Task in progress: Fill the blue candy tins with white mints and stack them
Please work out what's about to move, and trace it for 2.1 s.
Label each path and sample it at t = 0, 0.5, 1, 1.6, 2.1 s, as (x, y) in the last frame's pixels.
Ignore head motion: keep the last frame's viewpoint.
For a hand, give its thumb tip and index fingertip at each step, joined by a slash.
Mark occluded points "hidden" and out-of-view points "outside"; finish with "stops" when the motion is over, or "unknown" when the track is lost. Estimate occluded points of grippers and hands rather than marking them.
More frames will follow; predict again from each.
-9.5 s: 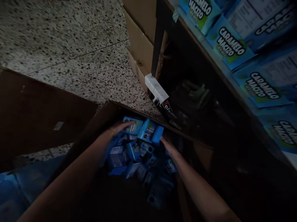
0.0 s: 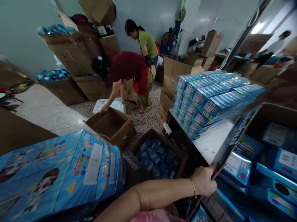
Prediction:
open cardboard box with black printed side: hidden (272, 168) (191, 146) (155, 164) (162, 161)

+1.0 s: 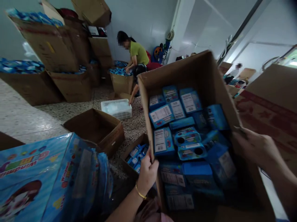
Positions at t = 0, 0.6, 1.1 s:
open cardboard box with black printed side: (195, 141) (153, 167) (158, 164)
left hand: (158, 159)/(158, 145) (131, 165)/(133, 160) (142, 161)/(139, 153)
right hand: (234, 135)/(234, 131) (173, 159)/(172, 163) (181, 173)/(180, 168)

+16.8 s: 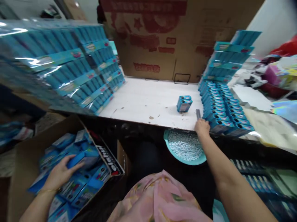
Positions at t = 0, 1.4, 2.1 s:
blue candy tin: (77, 160) (176, 155) (166, 146)
narrow metal scoop: (199, 115) (190, 140) (199, 152)
left hand: (81, 162)/(72, 158) (172, 150)/(170, 143) (167, 150)/(165, 143)
right hand: (198, 122)/(197, 122) (191, 152)/(190, 148) (206, 160)/(202, 155)

